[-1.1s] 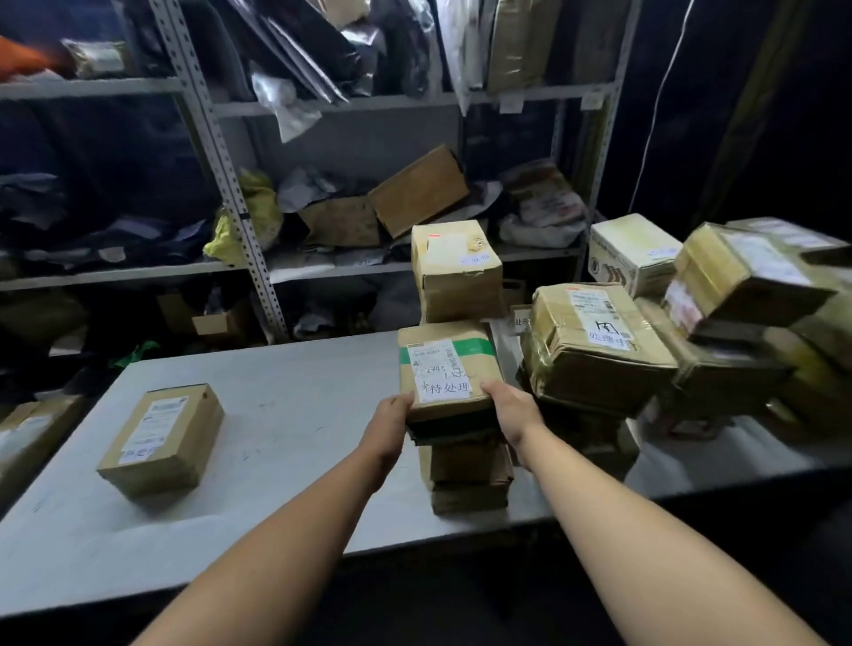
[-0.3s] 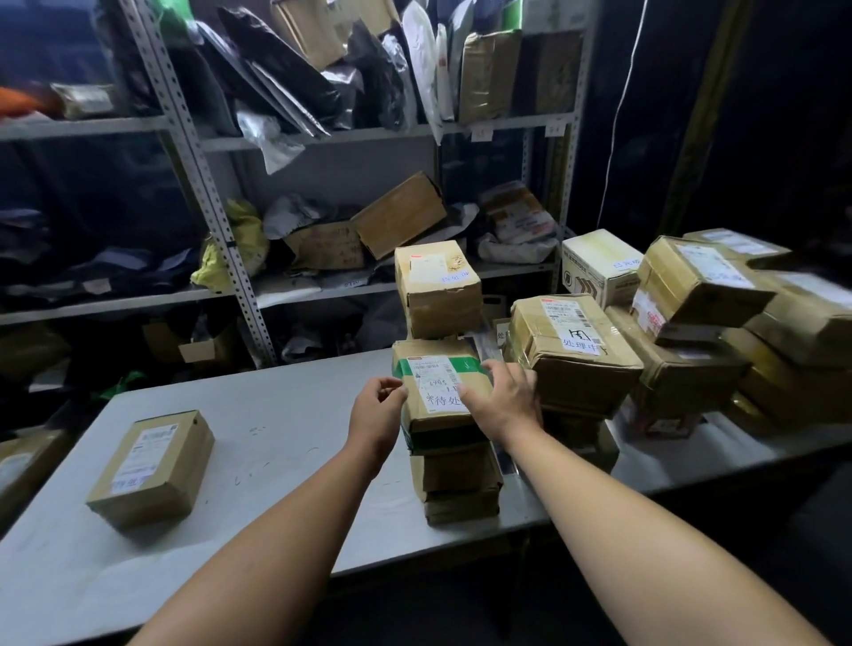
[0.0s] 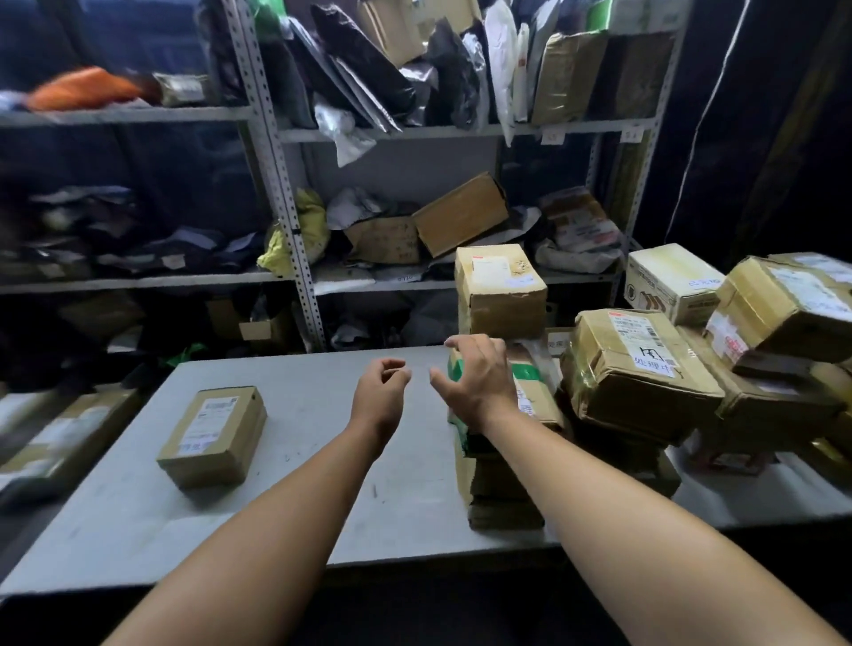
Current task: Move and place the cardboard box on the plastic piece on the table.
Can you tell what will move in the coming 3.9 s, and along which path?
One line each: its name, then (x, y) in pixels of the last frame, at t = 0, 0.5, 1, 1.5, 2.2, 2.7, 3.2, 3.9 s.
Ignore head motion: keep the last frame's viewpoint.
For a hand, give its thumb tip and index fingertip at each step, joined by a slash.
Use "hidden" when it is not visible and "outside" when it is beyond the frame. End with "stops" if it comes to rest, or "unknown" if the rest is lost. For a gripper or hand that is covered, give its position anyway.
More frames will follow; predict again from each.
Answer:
small cardboard box with white barcode label: (213, 436) (213, 436) (201, 426) (225, 401) (354, 386) (383, 317) (461, 316) (494, 348)
left hand: (403, 368)/(404, 363) (178, 435)/(186, 429) (170, 434)/(179, 443) (201, 418)/(208, 414) (333, 401)/(340, 397) (357, 327)/(371, 340) (430, 323)/(445, 339) (457, 343)/(471, 359)
right hand: (432, 365)/(447, 346) (241, 434)/(268, 414) (208, 439)/(240, 440) (243, 411)/(260, 392) (378, 400)/(384, 382) (413, 329)/(409, 325) (496, 321)/(493, 318) (538, 356)/(523, 357)

